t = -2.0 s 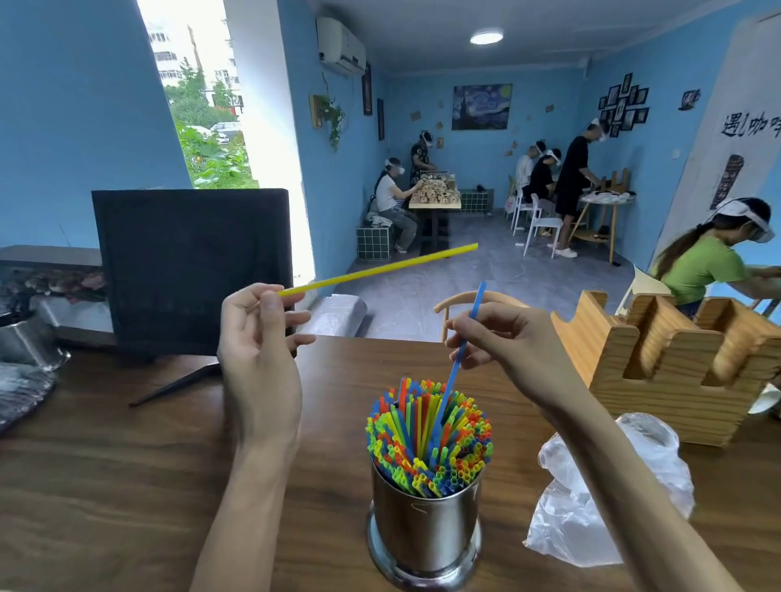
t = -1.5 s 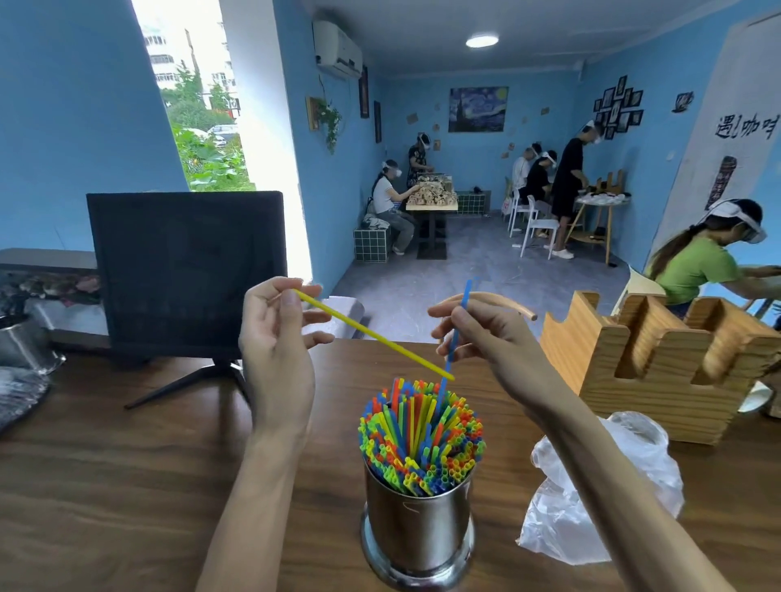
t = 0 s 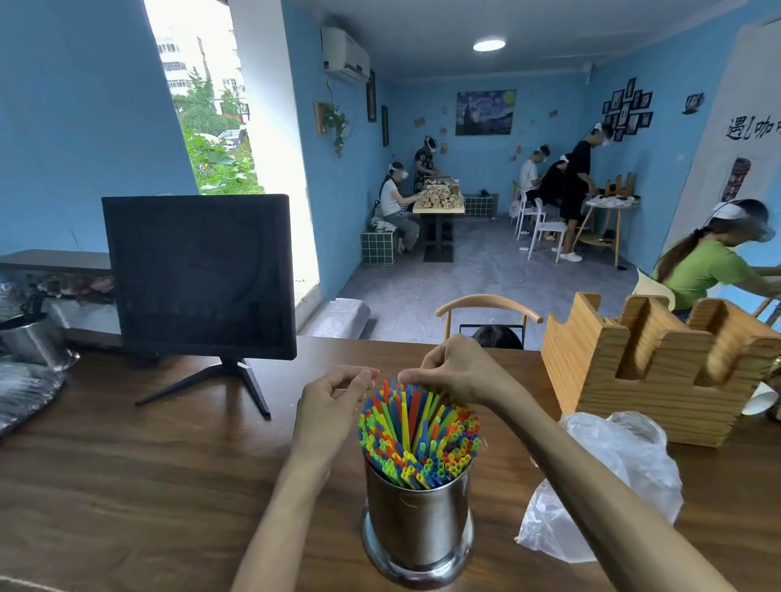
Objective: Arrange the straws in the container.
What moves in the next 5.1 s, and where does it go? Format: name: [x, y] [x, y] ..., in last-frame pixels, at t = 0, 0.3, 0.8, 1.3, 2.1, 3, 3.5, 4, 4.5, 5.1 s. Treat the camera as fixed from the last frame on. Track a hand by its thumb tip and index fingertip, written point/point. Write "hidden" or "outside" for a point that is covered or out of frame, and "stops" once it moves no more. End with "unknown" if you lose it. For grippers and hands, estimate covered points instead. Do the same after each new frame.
blue straw: hidden [420, 371] [420, 358] [423, 292] [394, 374] hidden hidden hidden hidden hidden
blue straw: hidden hidden hidden hidden hidden [419, 342] [388, 333] [377, 361] hidden hidden
blue straw: hidden hidden hidden hidden hidden hidden hidden hidden [418, 376] [442, 306]
left hand: [362, 369]/[374, 370] [383, 361]/[392, 357] [422, 370]/[430, 374] [405, 328]/[418, 319] [398, 351]/[395, 324] [397, 352]/[411, 350] [339, 300]/[331, 294] [373, 319]/[368, 290] [415, 384]/[409, 391] [392, 341]/[404, 341]
right hand: [396, 375]/[421, 391] [415, 326]/[421, 339] [424, 321]/[412, 314] [412, 292]/[414, 278] [405, 376]/[406, 369] [475, 252]/[465, 267] [452, 358]/[435, 345] [417, 386]/[406, 384] [421, 350]/[424, 352] [494, 269]/[490, 270]

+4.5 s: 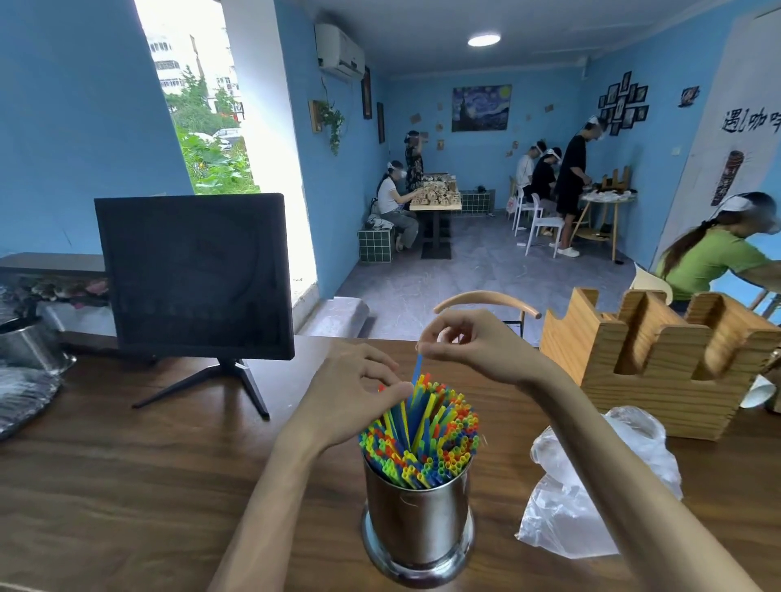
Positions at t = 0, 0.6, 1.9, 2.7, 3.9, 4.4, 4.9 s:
blue straw: [416, 375] [438, 304] [398, 381] hidden hidden hidden hidden
pair of green and yellow straws: hidden hidden hidden [413, 404] [409, 364] [402, 368] [396, 328]
left hand: [413, 383]/[407, 390] [389, 339]/[401, 340] [407, 379]/[413, 367] [407, 386]/[414, 383] [422, 361]/[422, 329] [408, 343]/[413, 327] [381, 271]/[375, 244]
right hand: [418, 348]/[422, 351] [490, 266]/[487, 267] [425, 383]/[416, 385] [417, 384]/[413, 389] [411, 342]/[424, 338] [394, 376]/[395, 354] [394, 402]/[401, 393]

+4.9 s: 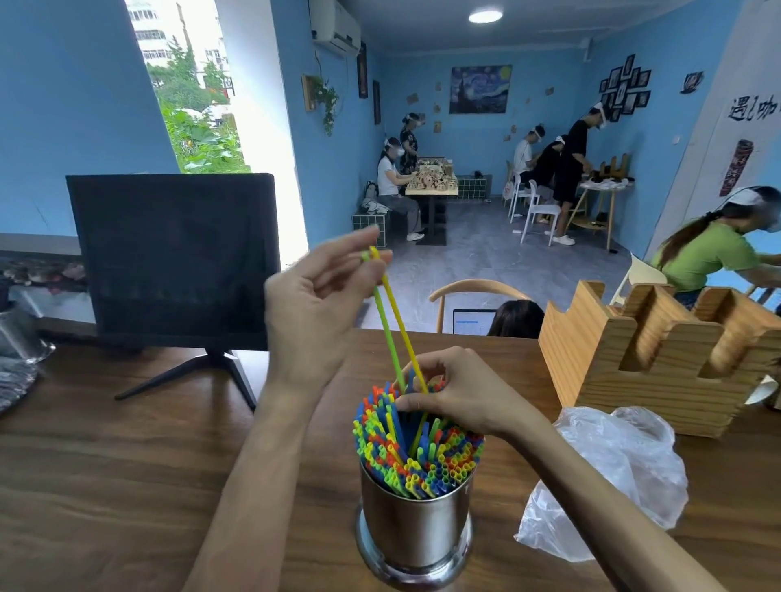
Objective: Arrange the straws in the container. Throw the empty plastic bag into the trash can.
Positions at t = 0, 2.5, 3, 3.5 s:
metal container of colorful straws: [416, 498] hidden hidden [422, 386]

